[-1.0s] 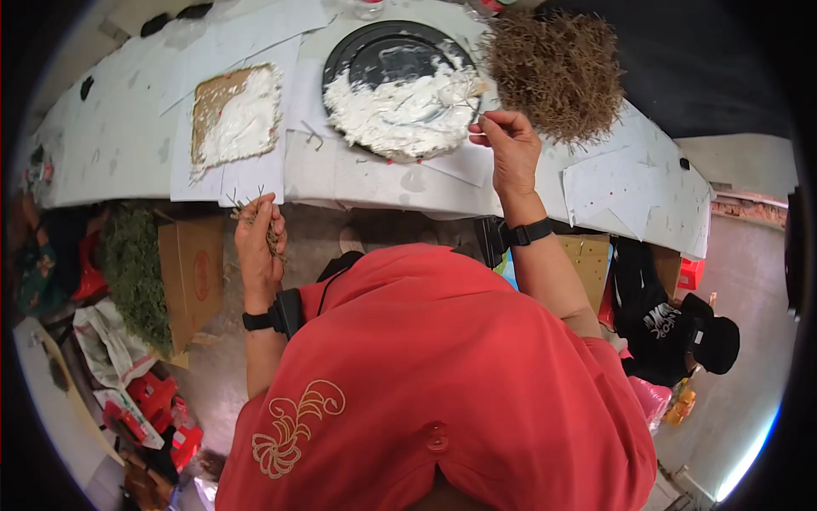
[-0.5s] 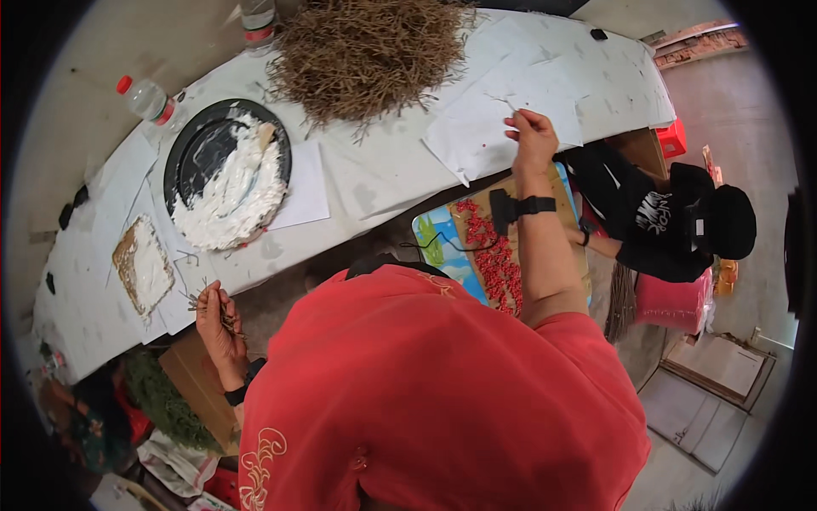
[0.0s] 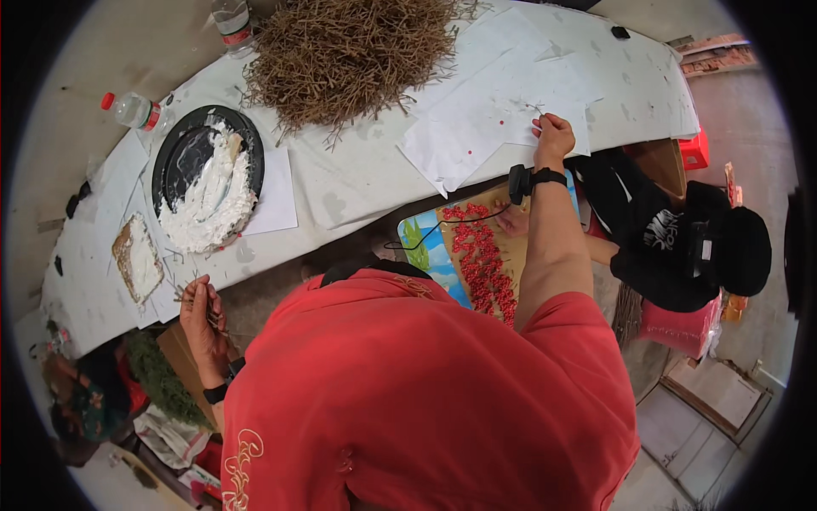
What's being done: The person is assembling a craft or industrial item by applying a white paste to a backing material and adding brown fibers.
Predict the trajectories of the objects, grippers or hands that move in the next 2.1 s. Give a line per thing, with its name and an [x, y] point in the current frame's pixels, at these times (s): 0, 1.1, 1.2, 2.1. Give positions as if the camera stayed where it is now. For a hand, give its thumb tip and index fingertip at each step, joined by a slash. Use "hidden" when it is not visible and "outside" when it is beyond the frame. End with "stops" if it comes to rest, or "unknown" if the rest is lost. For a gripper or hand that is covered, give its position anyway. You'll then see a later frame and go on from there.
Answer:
bunch of brown twigs: [204, 308] [229, 308] [227, 310] [219, 311]
small brown twig: [535, 110] [299, 226] [299, 226] hidden
small brown twig: hidden [228, 286] [226, 290] [248, 279]
left hand: [198, 283]/[203, 277] [233, 300]/[253, 299] [231, 303]/[250, 301] [221, 301]/[229, 296]
right hand: [541, 116]/[546, 114] [235, 276]/[228, 273] [231, 286]/[227, 283] [254, 268]/[257, 265]

